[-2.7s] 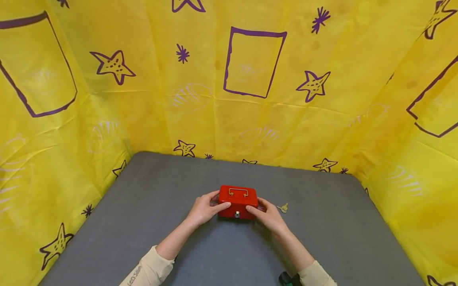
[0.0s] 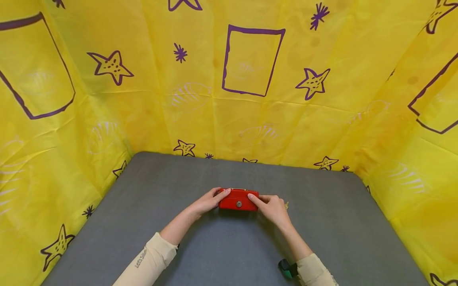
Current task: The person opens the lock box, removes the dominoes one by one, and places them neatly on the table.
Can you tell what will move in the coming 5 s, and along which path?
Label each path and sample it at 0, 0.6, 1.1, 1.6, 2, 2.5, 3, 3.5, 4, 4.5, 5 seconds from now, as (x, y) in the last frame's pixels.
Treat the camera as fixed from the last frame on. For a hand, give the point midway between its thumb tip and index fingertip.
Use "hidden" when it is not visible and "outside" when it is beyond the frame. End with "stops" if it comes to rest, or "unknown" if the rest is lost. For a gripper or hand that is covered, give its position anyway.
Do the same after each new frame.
right hand: (250, 199) (252, 200) (258, 203) (275, 205) (283, 206) (287, 208) (286, 209) stops

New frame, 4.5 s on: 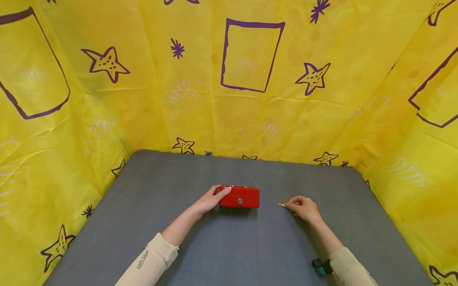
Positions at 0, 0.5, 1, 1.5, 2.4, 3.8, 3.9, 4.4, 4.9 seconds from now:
small keys on a ring: (283, 204) (283, 204) (281, 203) (279, 203) (268, 205) (253, 207) (252, 207) (249, 207) (246, 207)
right hand: (287, 207) (284, 206) (283, 205) (280, 204) (269, 206) (254, 209) (253, 209) (249, 209) (246, 209)

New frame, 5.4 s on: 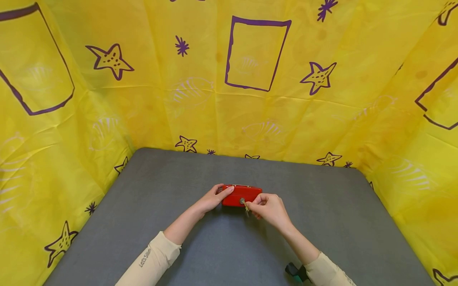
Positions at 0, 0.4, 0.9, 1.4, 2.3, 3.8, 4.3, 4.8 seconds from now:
right hand: (247, 209) (244, 207) (241, 205) (240, 202) (240, 201) (240, 205) stops

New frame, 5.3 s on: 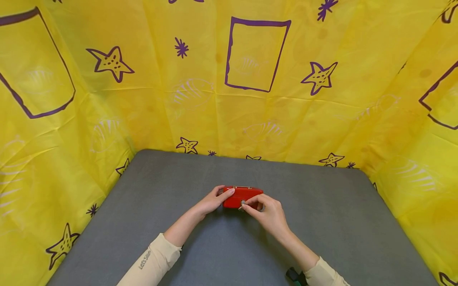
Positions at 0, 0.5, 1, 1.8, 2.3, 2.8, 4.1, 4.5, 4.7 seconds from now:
red metal lock box: (243, 198) (243, 198) (243, 197) (242, 199) (242, 201) (242, 203) (242, 209) stops
small keys on a ring: (242, 205) (243, 206) (243, 205) (242, 208) (242, 212) (242, 218) (242, 231) stops
left hand: (225, 191) (225, 190) (225, 190) (225, 192) (225, 195) (225, 197) (225, 208) stops
right hand: (242, 208) (248, 200) (254, 190) (252, 194) (252, 197) (252, 200) (252, 211) stops

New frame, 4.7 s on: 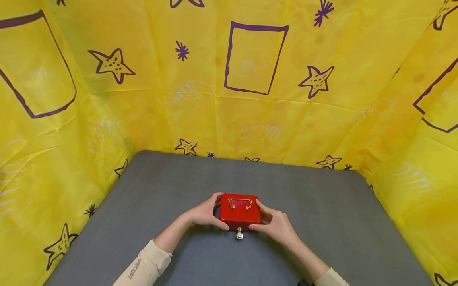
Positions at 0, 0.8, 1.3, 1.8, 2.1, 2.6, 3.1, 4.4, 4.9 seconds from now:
right hand: (250, 215) (251, 217) (247, 212) (245, 212) (245, 213) (244, 214) (245, 214) (246, 207) (248, 201)

